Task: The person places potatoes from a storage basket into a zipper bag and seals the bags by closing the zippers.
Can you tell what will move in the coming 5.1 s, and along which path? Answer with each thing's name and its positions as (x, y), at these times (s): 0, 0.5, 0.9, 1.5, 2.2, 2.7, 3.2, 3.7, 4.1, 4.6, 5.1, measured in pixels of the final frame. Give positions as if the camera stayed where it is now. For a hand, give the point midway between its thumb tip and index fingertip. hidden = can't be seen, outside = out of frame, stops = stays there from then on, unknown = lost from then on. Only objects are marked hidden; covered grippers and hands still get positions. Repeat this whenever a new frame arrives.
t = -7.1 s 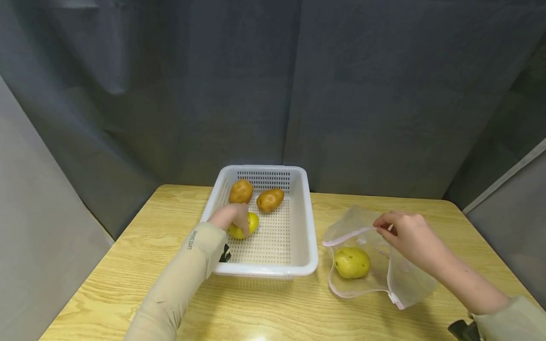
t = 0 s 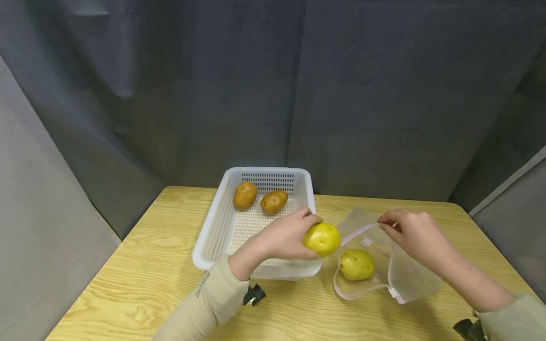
yellow potato: (322, 239) (334, 246) (343, 249) (357, 253) (366, 257) (368, 260) (373, 262) (377, 263) (380, 260) (383, 256) (384, 257)
left hand: (325, 236) (337, 244) (346, 247) (359, 249) (369, 255) (375, 257) (378, 260) (385, 262) (383, 264) (386, 271) (369, 251)

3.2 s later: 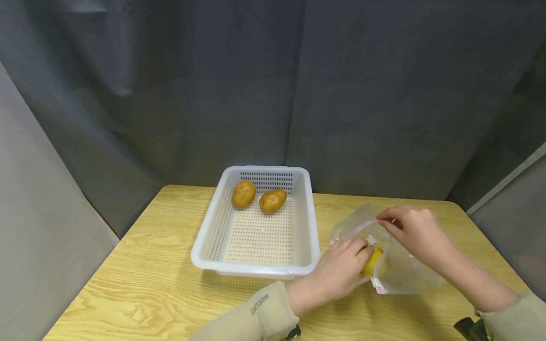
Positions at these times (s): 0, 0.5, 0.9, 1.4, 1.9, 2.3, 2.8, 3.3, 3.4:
yellow potato: (372, 260) (376, 262) (379, 259) (381, 255) stops
left hand: (376, 259) (384, 261) (382, 263) (384, 270) (368, 250) (348, 236) (334, 222) (321, 206) (318, 204)

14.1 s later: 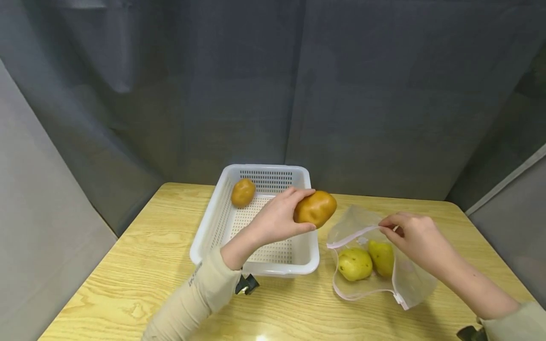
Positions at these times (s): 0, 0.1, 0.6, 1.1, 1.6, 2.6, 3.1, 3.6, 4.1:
brown oblong potato: hidden (317, 211) (324, 220) (337, 234) (344, 245) (361, 257) (362, 255) (363, 244) (359, 239)

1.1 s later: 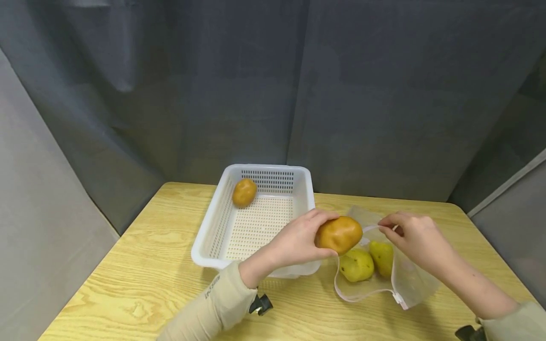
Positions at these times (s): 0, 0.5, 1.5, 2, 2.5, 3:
brown oblong potato: (339, 235) (347, 246) (364, 258) (365, 256) (365, 245) (361, 240)
left hand: (344, 233) (352, 243) (365, 256) (372, 254) (376, 257) (368, 263)

